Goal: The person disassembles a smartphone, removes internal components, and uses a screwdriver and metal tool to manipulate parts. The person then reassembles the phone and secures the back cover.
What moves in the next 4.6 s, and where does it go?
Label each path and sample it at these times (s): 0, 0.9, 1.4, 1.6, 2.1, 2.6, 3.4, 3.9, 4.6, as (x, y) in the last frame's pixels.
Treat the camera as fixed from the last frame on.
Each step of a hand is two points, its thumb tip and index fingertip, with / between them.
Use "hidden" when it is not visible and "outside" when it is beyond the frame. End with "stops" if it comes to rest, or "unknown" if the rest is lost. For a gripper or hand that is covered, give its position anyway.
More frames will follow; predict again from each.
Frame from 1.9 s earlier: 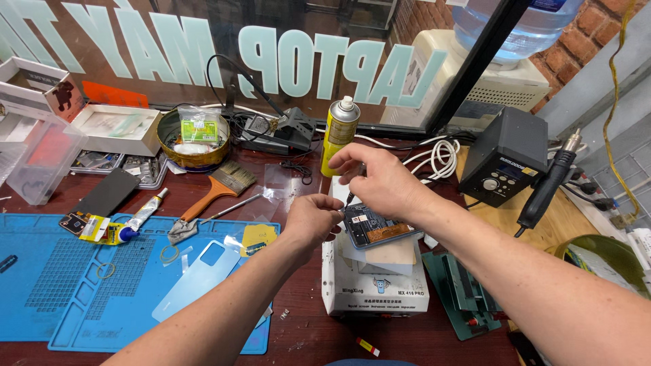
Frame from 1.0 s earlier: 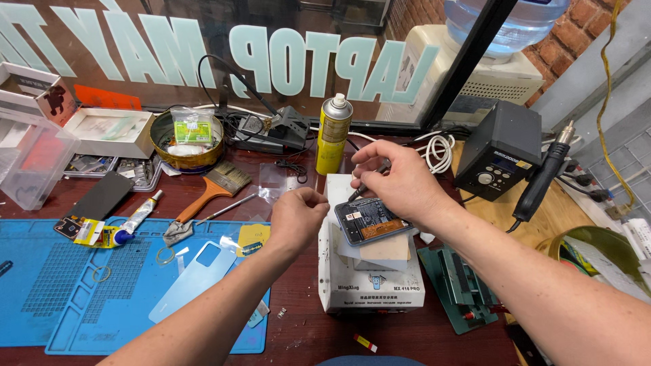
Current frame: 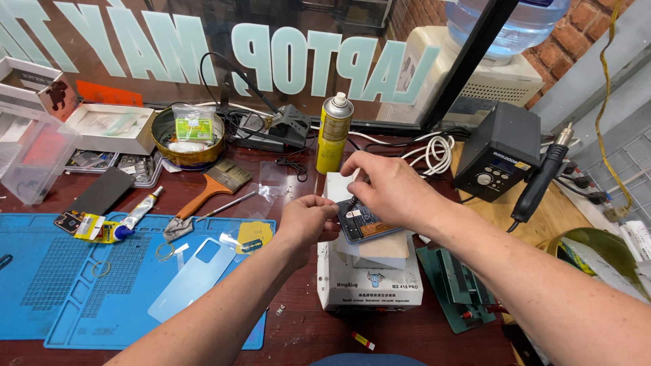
right hand: (353, 185)/(346, 171) (349, 193)/(337, 182) (351, 189)/(341, 181) (355, 198)/(337, 182) (367, 193)/(357, 174) (369, 197)/(358, 178) (360, 196)/(354, 180) (349, 192)/(337, 181) (352, 190)/(329, 182)

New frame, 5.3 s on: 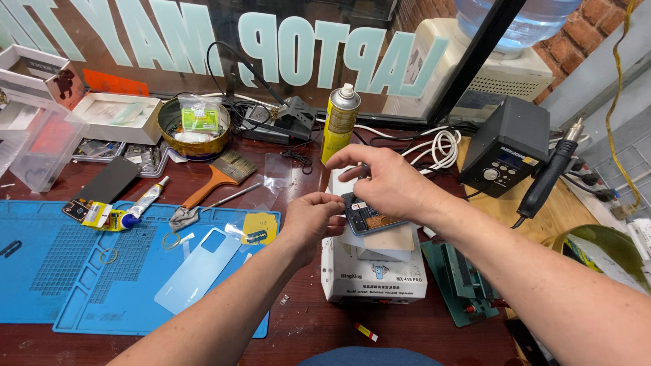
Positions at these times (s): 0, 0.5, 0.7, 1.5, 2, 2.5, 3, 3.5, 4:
dark precision screwdriver: (361, 180) (355, 184) (355, 183) (362, 185) (360, 181) (353, 179) (370, 181) (376, 186) (371, 189)
left hand: (341, 206)/(342, 204) (337, 205)/(341, 206) (336, 207)/(339, 205) (335, 209)/(336, 210) (332, 210)/(335, 203) (341, 210)/(343, 209) (341, 213)/(344, 205) (288, 221)/(287, 214) (176, 256)/(164, 248)
right hand: (355, 183)/(327, 167) (352, 182)/(337, 174) (355, 183)/(332, 178) (352, 192)/(342, 181) (350, 176)/(336, 160) (353, 176)/(340, 160) (371, 185)/(355, 165) (374, 189)/(366, 169) (369, 191)/(360, 173)

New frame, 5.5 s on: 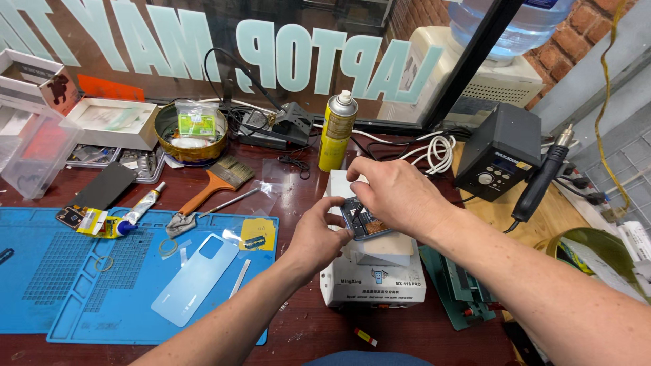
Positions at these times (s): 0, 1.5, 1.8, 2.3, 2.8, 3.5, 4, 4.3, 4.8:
dark precision screwdriver: (362, 201) (366, 193) (377, 189) (394, 205) (397, 203) (400, 202) (401, 206) (397, 203) (340, 204)
left hand: (350, 236)/(343, 203) (354, 235)/(348, 203) (348, 225)/(342, 196) (350, 219)/(365, 194) (349, 227)/(368, 190) (348, 217)/(372, 181) (346, 227)/(367, 192) (324, 199)/(329, 166) (135, 250)/(125, 235)
right hand: (355, 186)/(354, 177) (365, 194)/(341, 184) (376, 191)/(357, 178) (392, 206)/(374, 193) (396, 201)/(381, 188) (395, 201)/(384, 191) (395, 205)/(383, 196) (395, 202)/(384, 193) (341, 194)/(330, 187)

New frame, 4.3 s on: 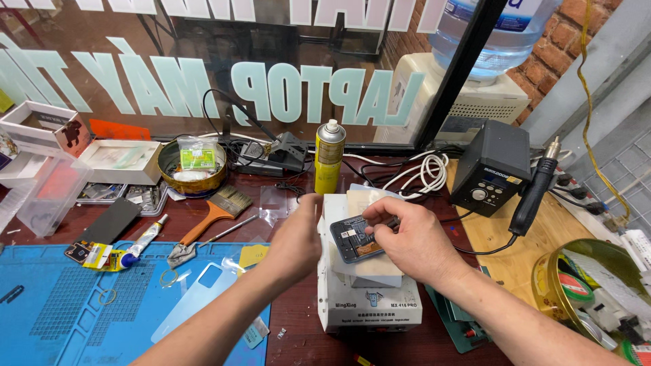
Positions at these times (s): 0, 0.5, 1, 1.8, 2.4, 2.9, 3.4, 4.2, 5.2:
dark precision screwdriver: (380, 227) (325, 232) (334, 224) (376, 222) (376, 226) (356, 219) (370, 215) (363, 216) (385, 215)
left hand: (314, 226)/(317, 195) (138, 287)/(128, 273) (142, 287)/(136, 281) (355, 266)/(326, 212) (357, 260)/(331, 218) (357, 261)/(334, 220) (357, 261)/(334, 220) (355, 261)/(333, 221) (339, 239)/(342, 216)
right hand: (378, 226)/(367, 218) (325, 221)/(315, 216) (334, 215)/(325, 210) (372, 222)/(360, 214) (370, 222)/(359, 213) (351, 224)/(335, 214) (364, 223)/(340, 208) (357, 221)/(344, 208) (376, 216)/(364, 206)

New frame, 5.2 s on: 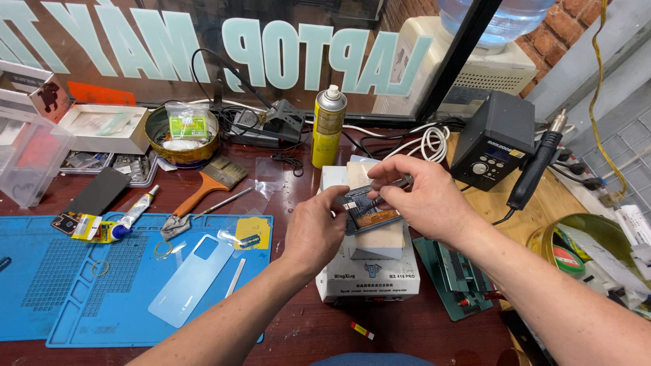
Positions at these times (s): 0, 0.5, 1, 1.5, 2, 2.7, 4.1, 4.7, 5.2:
dark precision screwdriver: (392, 187) (390, 200) (386, 203) (384, 202) hidden hidden (364, 201) (379, 201) (378, 202)
opened smartphone without back cover: (382, 203) (376, 204) (375, 204) (376, 204) (380, 210) (382, 208) (376, 208) (372, 206) (368, 205)
left hand: (341, 212)/(345, 188) (339, 231)/(349, 222) (344, 232)/(352, 226) (343, 230)/(351, 225) (344, 214)/(352, 207) (346, 226)/(352, 212) (346, 223)/(352, 211) (349, 225)/(350, 214) (345, 231)/(346, 214)
right hand: (382, 188)/(369, 178) (381, 200)/(370, 190) (379, 200)/(370, 188) (377, 201)/(366, 190) (361, 203)/(358, 196) (356, 205)/(347, 207) (365, 201)/(342, 199) (381, 213)/(358, 197) (385, 204)/(363, 195)

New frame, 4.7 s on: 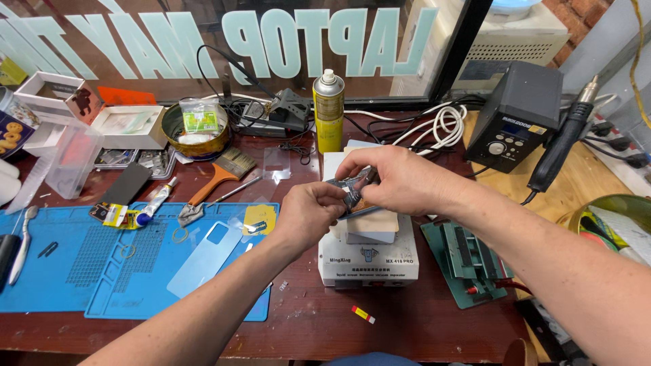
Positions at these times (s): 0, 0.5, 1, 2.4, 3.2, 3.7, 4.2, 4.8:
dark precision screwdriver: (361, 183) (361, 184) (366, 179) (222, 225) (231, 225) (324, 182) (368, 184) (352, 181)
opened smartphone without back cover: (370, 190) (365, 189) (367, 188) (389, 187) (389, 187) (389, 187) (371, 189) (369, 188)
left hand: (341, 209)/(344, 198) (337, 215)/(338, 197) (338, 208)/(341, 196) (197, 237)/(199, 233) (170, 235)/(157, 240) (252, 196)/(249, 195) (347, 231)/(324, 179) (345, 228)/(312, 178)
right hand: (363, 194)/(341, 180) (367, 186)/(346, 177) (364, 187)/(349, 173) (230, 214)/(233, 209) (239, 218)/(242, 214) (321, 178)/(343, 152) (361, 185)/(372, 149) (348, 187)/(350, 155)

